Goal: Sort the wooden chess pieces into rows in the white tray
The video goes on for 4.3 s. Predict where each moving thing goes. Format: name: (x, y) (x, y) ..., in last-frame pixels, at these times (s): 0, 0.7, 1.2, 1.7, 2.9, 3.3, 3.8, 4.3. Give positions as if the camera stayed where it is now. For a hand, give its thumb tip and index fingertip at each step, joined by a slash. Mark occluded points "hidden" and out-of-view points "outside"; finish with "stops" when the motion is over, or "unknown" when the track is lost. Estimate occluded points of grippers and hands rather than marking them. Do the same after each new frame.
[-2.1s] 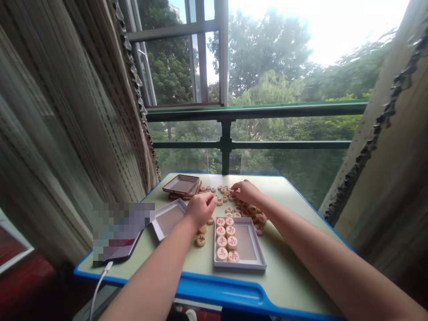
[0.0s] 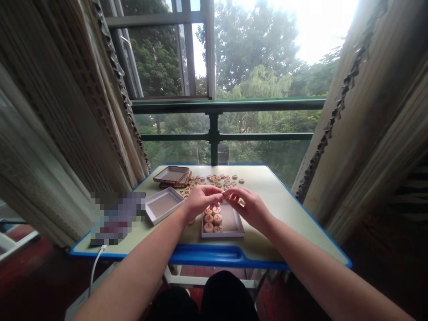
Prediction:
round wooden chess piece with red character: (223, 194) (220, 227) stops
left hand: (224, 195)/(226, 194) (212, 185)/(209, 189) (211, 183)/(209, 190) (210, 184)/(208, 191) (212, 193)/(213, 199) (220, 189)/(216, 197) (215, 189)/(217, 189) (206, 186)/(215, 183)
right hand: (229, 199)/(225, 194) (221, 233)/(222, 225) (222, 228)/(219, 225) (223, 220)/(219, 220) (242, 201)/(234, 200) (239, 192)/(234, 192) (233, 191)/(228, 188) (227, 191)/(224, 191)

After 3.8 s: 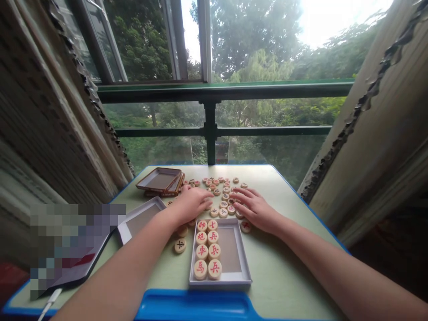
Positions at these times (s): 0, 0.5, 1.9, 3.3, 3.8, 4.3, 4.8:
left hand: (212, 201)/(215, 199) (201, 195)/(212, 190) (202, 198)/(214, 198) (225, 204)/(228, 195) (226, 205)/(228, 197) (226, 205)/(229, 199) (214, 206)/(219, 204)

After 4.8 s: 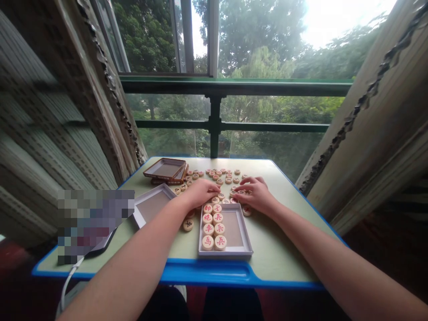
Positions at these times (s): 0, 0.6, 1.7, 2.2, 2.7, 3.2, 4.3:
left hand: (218, 193)/(222, 192) (212, 188)/(216, 187) (205, 191)/(220, 188) (204, 191)/(219, 191) (204, 189)/(218, 187) (206, 193)/(222, 191) (210, 190)/(222, 193)
right hand: (233, 193)/(235, 191) (244, 187)/(237, 184) (237, 193)/(232, 194) (233, 206)/(232, 206) (235, 194)/(231, 195) (235, 195)/(230, 193) (240, 193)/(230, 193)

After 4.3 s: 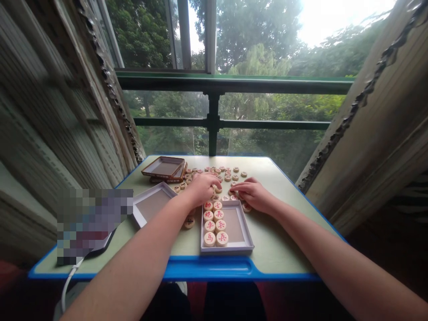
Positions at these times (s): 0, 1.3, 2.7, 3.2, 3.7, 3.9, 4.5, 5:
round wooden chess piece with black character: hidden hidden (232, 216) (234, 212) (236, 208) stops
left hand: (210, 187)/(221, 190) (214, 188)/(222, 191) (212, 185)/(220, 186) (214, 187)/(221, 187) (219, 188)/(220, 187) (221, 190)/(220, 186) (232, 194)/(230, 182) (233, 201)/(234, 183)
right hand: (239, 190)/(229, 190) (233, 190)/(228, 194) (233, 218)/(229, 212) (234, 213)/(233, 211) (236, 210)/(235, 208) (236, 210)/(236, 207) (233, 198)/(230, 186) (233, 199)/(232, 194)

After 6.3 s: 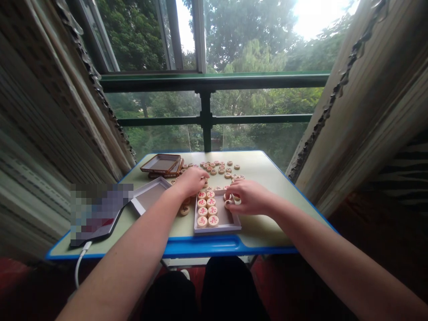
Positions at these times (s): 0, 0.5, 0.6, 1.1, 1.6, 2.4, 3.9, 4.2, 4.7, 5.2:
left hand: (204, 178)/(210, 178) (204, 180)/(212, 180) (204, 179)/(212, 178) (201, 182)/(212, 180) (198, 182)/(209, 176) (202, 182)/(211, 177) (210, 188)/(213, 178) (198, 178)/(209, 171) (210, 180)/(211, 181) (211, 179)/(210, 177)
right hand: (231, 206)/(229, 203) (246, 174)/(240, 172) (245, 176)/(239, 174) (247, 178)/(243, 176) (241, 179)/(236, 179) (235, 181)/(228, 182) (227, 189)/(227, 192) (233, 182)/(229, 184) (230, 184)/(226, 185) (230, 184)/(227, 184)

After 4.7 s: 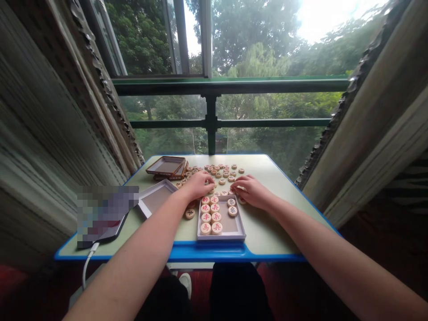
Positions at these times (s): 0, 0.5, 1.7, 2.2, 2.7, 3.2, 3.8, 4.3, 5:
round wooden chess piece with black character: hidden (209, 182) (232, 209) stops
left hand: (214, 184)/(215, 185) (215, 183)/(214, 180) (226, 173)/(223, 173) (220, 171)/(218, 173) (203, 158)/(207, 167) (209, 165)/(209, 176) (200, 184)/(209, 178) (196, 168)/(201, 161) (174, 148)/(199, 156)
right hand: (235, 188)/(230, 189) (234, 188)/(232, 187) (235, 213)/(232, 204) (235, 213)/(235, 204) (247, 177)/(244, 176) (245, 182)/(244, 187) (247, 187)/(245, 185) (240, 185)/(235, 185) (240, 184)/(232, 184)

